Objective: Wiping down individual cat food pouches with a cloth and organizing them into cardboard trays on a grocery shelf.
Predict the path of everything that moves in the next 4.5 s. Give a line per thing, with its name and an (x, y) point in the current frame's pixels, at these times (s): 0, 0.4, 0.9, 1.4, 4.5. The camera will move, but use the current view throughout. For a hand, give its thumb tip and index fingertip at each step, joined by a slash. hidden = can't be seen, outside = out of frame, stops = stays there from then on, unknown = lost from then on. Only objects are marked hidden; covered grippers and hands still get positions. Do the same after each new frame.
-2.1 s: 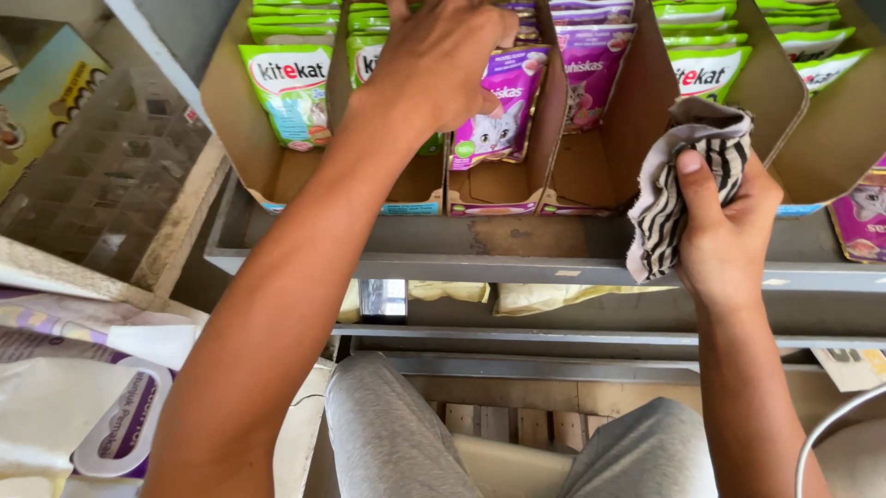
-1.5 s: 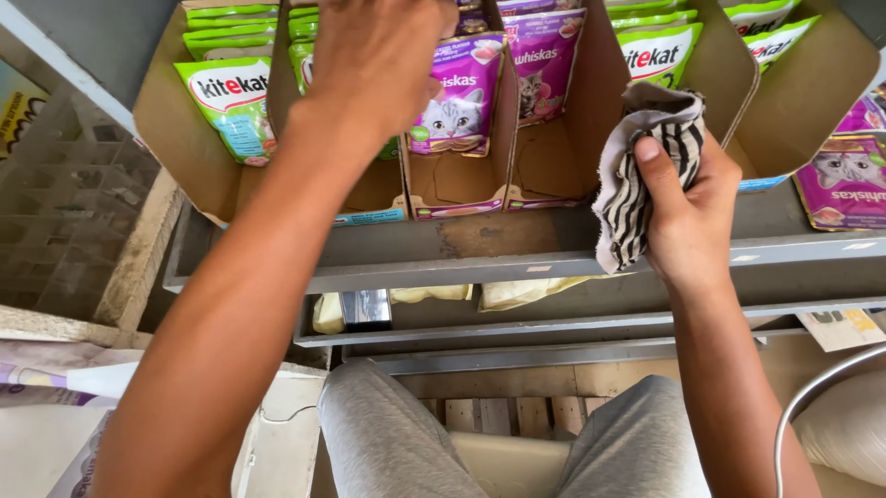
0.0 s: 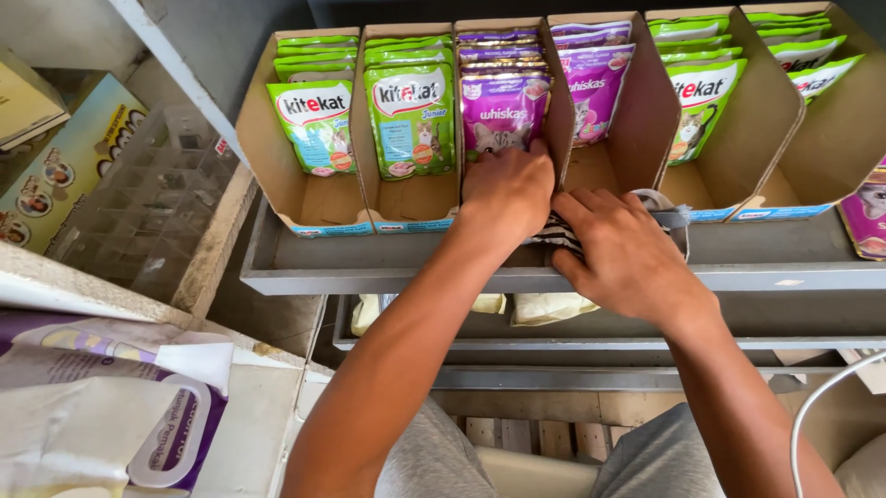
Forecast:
striped cloth: (588, 228) (586, 232) (586, 236) (585, 235) (583, 397)
purple Whiskas pouch: (504, 122) (502, 116) (502, 114) (502, 116) (544, 123)
left hand: (537, 176)/(533, 145) (522, 177)/(528, 159) (517, 178)/(523, 165) (519, 186)/(522, 166) outside
right hand: (557, 256)/(555, 221) (557, 257)/(558, 225) (557, 257)/(556, 224) (561, 257)/(556, 227) (594, 395)/(582, 387)

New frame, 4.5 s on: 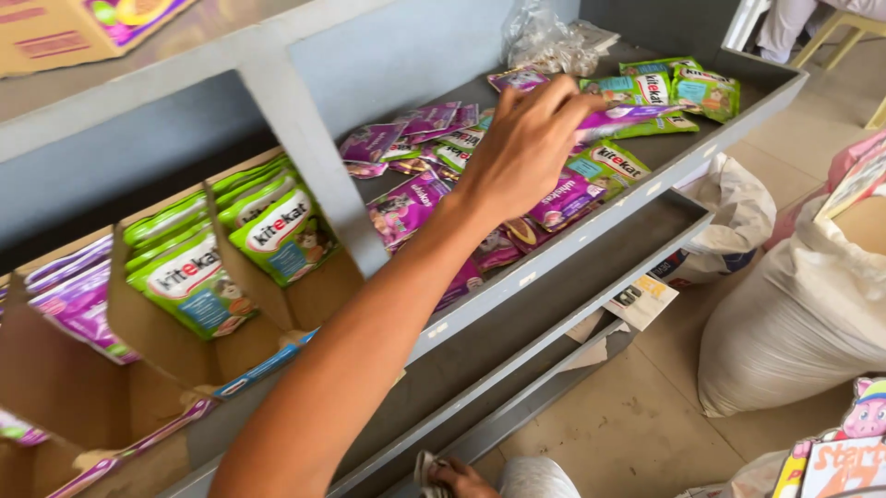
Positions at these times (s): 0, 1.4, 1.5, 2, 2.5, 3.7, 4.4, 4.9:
striped cloth: (431, 476) (71, 428) (76, 409) (52, 404) (35, 433) (62, 425) (32, 472) (35, 451)
purple Whiskas pouch: (616, 120) (48, 377) (37, 400) (2, 380) (30, 385) (43, 394) (61, 378) (79, 365)
left hand: (574, 124)/(601, 97) outside/(63, 389) outside/(75, 354) outside/(49, 361) outside/(25, 384) outside/(61, 357) outside/(61, 381) outside/(94, 369)
right hand: (435, 471)/(431, 463) (96, 470)/(29, 400) (76, 444)/(46, 364) (75, 440)/(20, 376) (59, 470)/outside (63, 462)/(32, 387) outside outside

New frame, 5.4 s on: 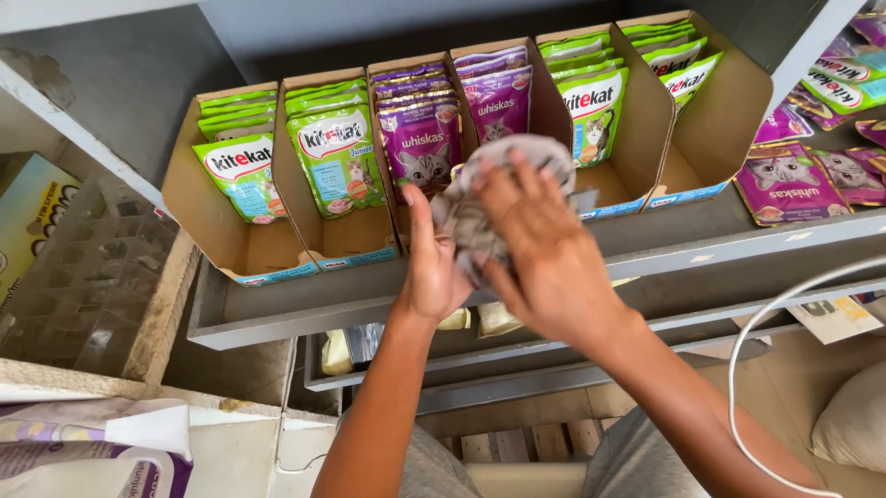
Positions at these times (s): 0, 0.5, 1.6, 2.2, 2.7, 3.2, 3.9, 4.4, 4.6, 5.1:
striped cloth: (491, 208) (504, 235) (487, 224) (500, 227) (478, 245) (490, 233) (499, 217) (484, 244) (495, 253) (521, 259)
purple Whiskas pouch: (493, 180) (482, 189) (474, 181) (475, 194) (485, 180) (476, 163) (475, 184) (474, 175) (472, 177) (467, 180)
left hand: (407, 191)/(497, 165) (380, 193)/(495, 172) (386, 194)/(496, 178) (380, 187)/(492, 165) (384, 188)/(477, 178) (436, 169)/(487, 162) (404, 183)/(502, 158) (391, 185)/(474, 190) (432, 182)/(498, 170) (436, 179)/(490, 154)
right hand: (480, 259)/(484, 177) (494, 272)/(502, 199) (490, 254)/(487, 186) (496, 265)/(490, 193) (472, 303)/(453, 232) (491, 284)/(471, 212) (497, 252)/(503, 172) (492, 291)/(468, 222) (485, 307)/(469, 235) (498, 309)/(499, 234)

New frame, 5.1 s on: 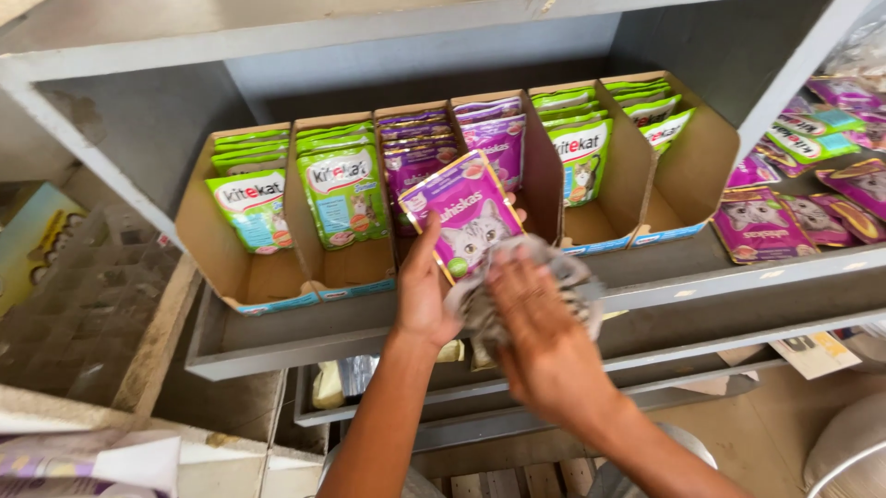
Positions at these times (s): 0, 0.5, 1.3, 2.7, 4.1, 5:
striped cloth: (515, 293) (546, 275) (526, 294) (522, 299) (480, 264) (473, 258)
purple Whiskas pouch: (464, 219) (477, 210) (468, 221) (468, 222) (456, 212) (483, 206)
left hand: (435, 217)/(485, 195) (443, 210)/(504, 185) (427, 218)/(489, 191) (429, 221)/(490, 196) (413, 229)/(487, 224) (404, 222)/(477, 216)
right hand: (493, 343)/(493, 269) (531, 321)/(523, 252) (520, 339)/(504, 270) (516, 341)/(499, 274) (464, 297)/(466, 233) (465, 304)/(457, 234)

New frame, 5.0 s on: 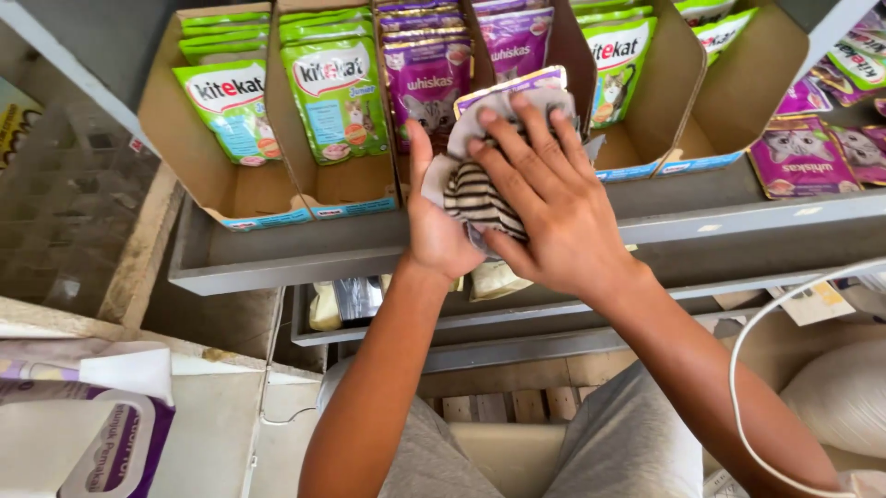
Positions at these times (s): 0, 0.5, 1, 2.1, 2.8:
striped cloth: (491, 173) (491, 163) (566, 178) (515, 133) (470, 167)
purple Whiskas pouch: (507, 111) (536, 88) (530, 96) (468, 126) (506, 96)
left hand: (410, 129)/(499, 122) (414, 133)/(497, 117) (486, 115)/(504, 69) (385, 125)/(505, 87) (391, 140)/(491, 118)
right hand: (479, 228)/(475, 142) (464, 210)/(490, 116) (538, 184)/(551, 129) (499, 173)/(510, 83) (470, 228)/(446, 145)

